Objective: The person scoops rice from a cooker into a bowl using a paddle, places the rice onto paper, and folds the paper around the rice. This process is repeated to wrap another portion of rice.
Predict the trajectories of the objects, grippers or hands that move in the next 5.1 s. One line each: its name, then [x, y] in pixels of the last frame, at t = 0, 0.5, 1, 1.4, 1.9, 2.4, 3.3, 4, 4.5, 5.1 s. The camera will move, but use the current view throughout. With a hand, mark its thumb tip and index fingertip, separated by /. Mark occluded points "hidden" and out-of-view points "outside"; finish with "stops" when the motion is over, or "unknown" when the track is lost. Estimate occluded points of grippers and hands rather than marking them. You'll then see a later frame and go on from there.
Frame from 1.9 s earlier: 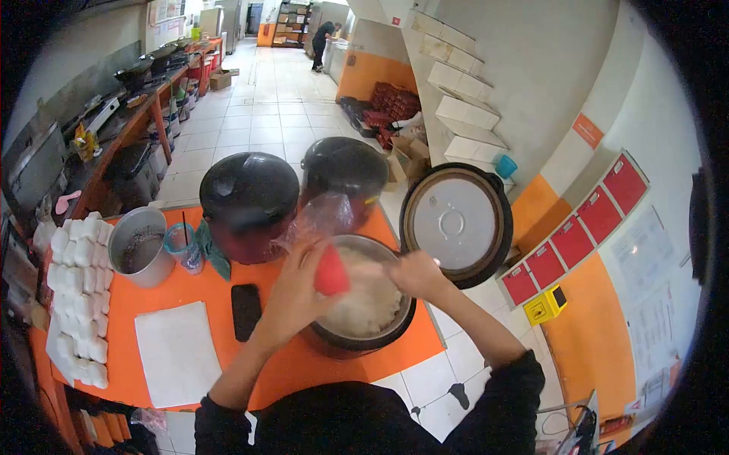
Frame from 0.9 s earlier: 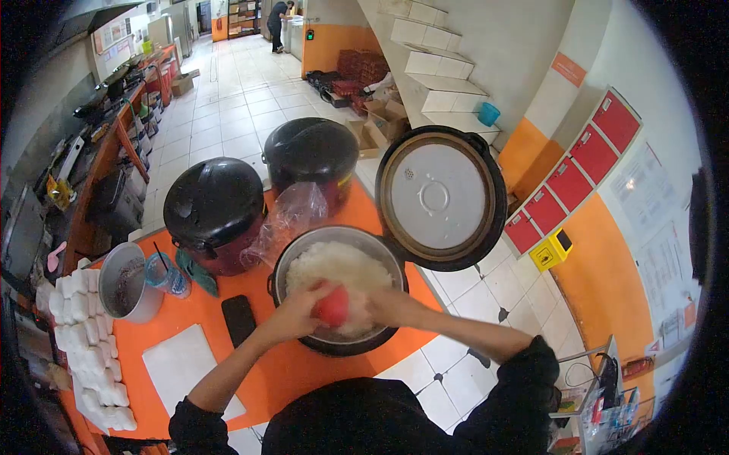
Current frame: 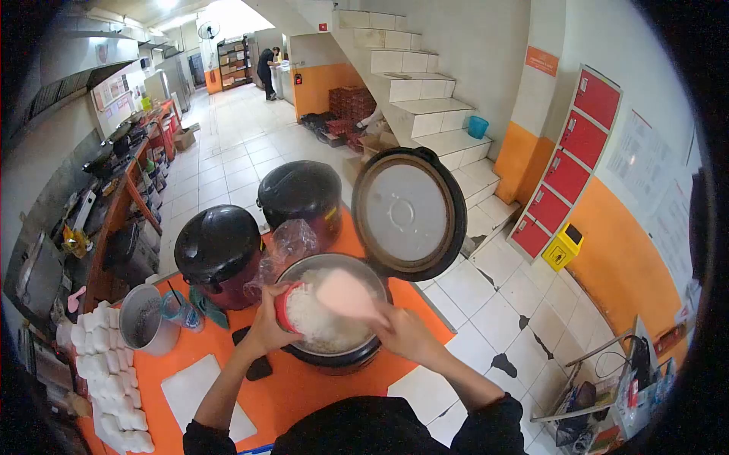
small red bowl: [292, 308] [290, 292] [288, 291] [289, 293] [291, 301] [293, 308] [245, 385] [189, 403] [277, 407] [279, 406]
pink rice paddle: [353, 299] [329, 297] [329, 294] [313, 296] [318, 302] [323, 289] [357, 314] stops
molded portion of white rice: [305, 309] [298, 288] [297, 289] [294, 291] [293, 298] [298, 306] [236, 384] [205, 401] [190, 409] [190, 409]
left hand: [306, 336]/[285, 287] [304, 310]/[270, 288] [301, 312]/[277, 283] [305, 316]/[278, 282] [305, 326]/[278, 278] [312, 334]/[276, 288] [251, 412]/[210, 374] [207, 441]/[177, 418] [197, 447]/[195, 441] [183, 441]/[184, 439]
right hand: [371, 325]/[363, 305] [348, 322]/[338, 319] [347, 317]/[344, 319] [333, 317]/[334, 310] [340, 325]/[342, 320] [345, 320]/[345, 310] [242, 377]/[222, 379] [180, 414]/[174, 393] [260, 420]/[257, 400] [235, 437]/[237, 435]

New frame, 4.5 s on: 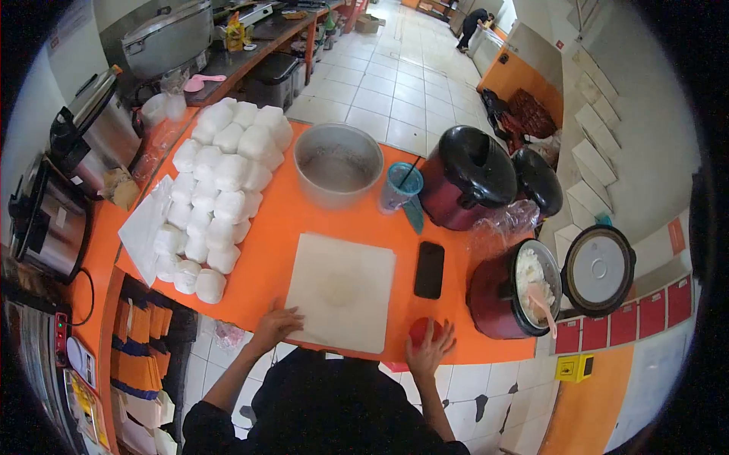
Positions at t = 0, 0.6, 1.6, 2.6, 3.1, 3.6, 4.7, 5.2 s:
white wrapping paper sheet: [341, 293] [339, 293] [341, 296] [335, 312] [348, 312] [341, 303] [340, 316] [338, 311]
left hand: [297, 330]/[300, 322] [298, 322]/[300, 318] [323, 308]/[321, 287] [324, 304]/[328, 293] [337, 312]/[348, 295] [352, 305]/[347, 274] [342, 316]/[346, 307] [350, 304]/[335, 273]
right hand: [411, 338]/[433, 321] [370, 343]/[371, 341] [366, 271]/[366, 259] [344, 314]/[341, 300] [367, 311]/[366, 301] [355, 312]/[351, 305] [345, 335]/[342, 323] [348, 314]/[348, 311]

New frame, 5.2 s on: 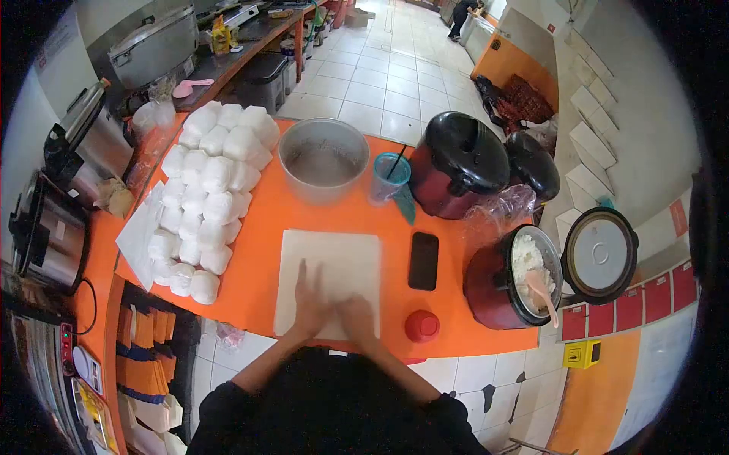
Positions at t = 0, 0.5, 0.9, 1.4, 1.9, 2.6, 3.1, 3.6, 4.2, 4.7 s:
small red bowl: [423, 326] [423, 326] [423, 326] [423, 326] [423, 326] [457, 319] [452, 254] [493, 248] [491, 245] [499, 248]
pink rice paddle: [541, 291] [541, 291] [541, 291] [541, 291] [541, 291] [570, 280] [560, 288] [546, 287] [559, 260] [547, 251]
white wrapping paper sheet: [330, 306] [333, 302] [298, 289] [159, 251] hidden hidden hidden hidden hidden hidden
left hand: [341, 299]/[324, 268] [337, 296]/[324, 284] [291, 280]/[291, 270] [177, 246]/[166, 246] [190, 232]/[178, 224] [470, 339]/[471, 304] [451, 272]/[432, 259] [507, 255]/[481, 238] [502, 250]/[480, 233] [516, 255]/[482, 235]
right hand: [340, 309]/[340, 306] [340, 316]/[337, 310] [304, 317]/[298, 298] [316, 341]/[310, 310] [470, 342]/[467, 325] [581, 290]/[582, 286] [567, 292]/[569, 291] [544, 307]/[542, 307] [562, 283]/[564, 279] [554, 257]/[544, 242]

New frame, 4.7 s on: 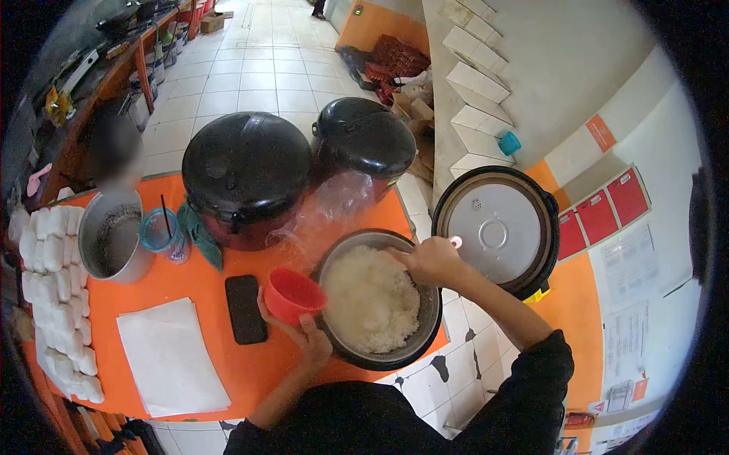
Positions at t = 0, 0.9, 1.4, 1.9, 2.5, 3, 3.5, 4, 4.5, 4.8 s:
pink rice paddle: [401, 257] [414, 275] [408, 286] [379, 312] [370, 251] [385, 261] [386, 301] [403, 266] [396, 279] [385, 307]
left hand: [303, 316]/[260, 290] [303, 315]/[264, 288] [307, 310]/[272, 284] [307, 309]/[262, 286] [305, 310]/[262, 288] [296, 307]/[256, 290] [283, 311]/[254, 295] [294, 307]/[258, 288] stops
right hand: [413, 263]/[391, 247] [420, 284]/[422, 280] [407, 293]/[409, 289] [390, 324]/[380, 303] [376, 258]/[358, 246] [402, 273]/[385, 253] [400, 313]/[389, 299] [402, 276]/[392, 260] [409, 295]/[396, 273] [399, 318]/[396, 307]

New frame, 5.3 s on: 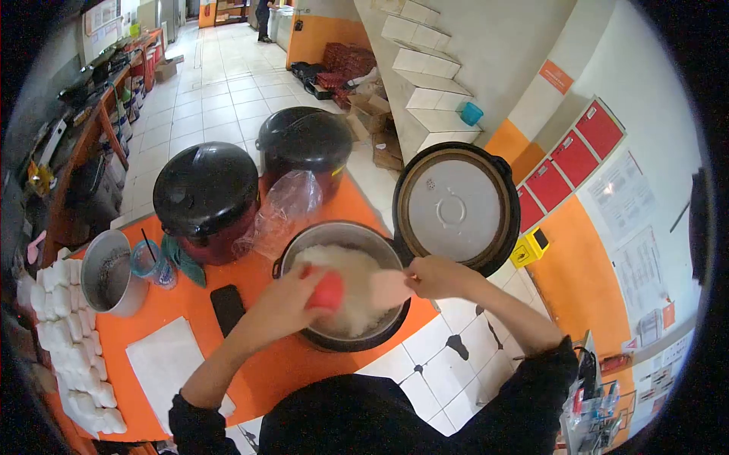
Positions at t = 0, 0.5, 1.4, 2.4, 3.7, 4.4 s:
small red bowl: [325, 291] [335, 293] [314, 281] [325, 281] [326, 278] [325, 268]
pink rice paddle: [392, 287] [355, 310] [396, 265] [343, 296] [365, 271] [335, 271]
molded portion of white rice: hidden hidden [335, 281] [339, 281] [333, 277] [329, 267]
left hand: [326, 315]/[327, 269] [333, 314]/[333, 276] [330, 311]/[313, 255] [330, 308]/[326, 263] [341, 301]/[313, 254] [343, 295]/[319, 243]
right hand: [406, 283]/[412, 282] [357, 317]/[355, 310] [417, 301]/[412, 274] [370, 322]/[365, 311] [380, 298]/[368, 295] [355, 305]/[357, 295]

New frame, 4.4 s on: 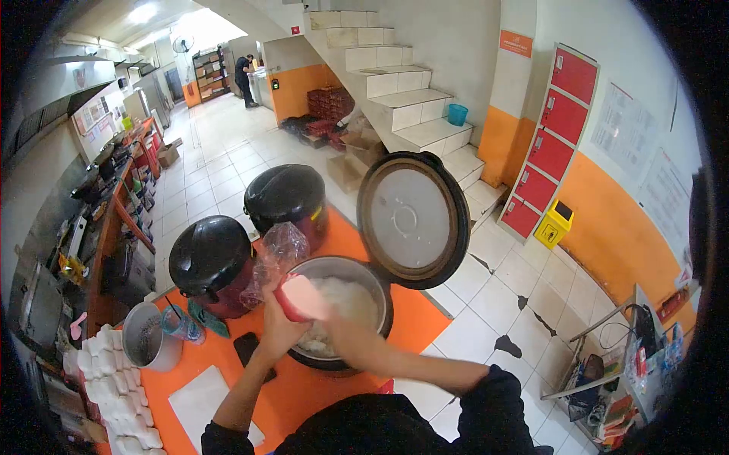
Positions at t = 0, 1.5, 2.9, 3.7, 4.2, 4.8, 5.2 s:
small red bowl: [294, 298] [292, 311] [217, 397] [197, 426] [183, 424] [274, 412] [276, 412]
pink rice paddle: [310, 300] [314, 310] [323, 333] stops
molded portion of white rice: [297, 297] [296, 311] [218, 394] hidden hidden [199, 424] [199, 424]
left hand: [316, 319]/[284, 278] [310, 326]/[276, 301] [242, 419]/[201, 381] unknown
right hand: [330, 326]/[333, 317] [345, 334]/[340, 316] [245, 360]/[247, 349] [205, 437]/[189, 423] [192, 432]/[177, 416] [275, 415]/[268, 399] [260, 447]/[248, 436]

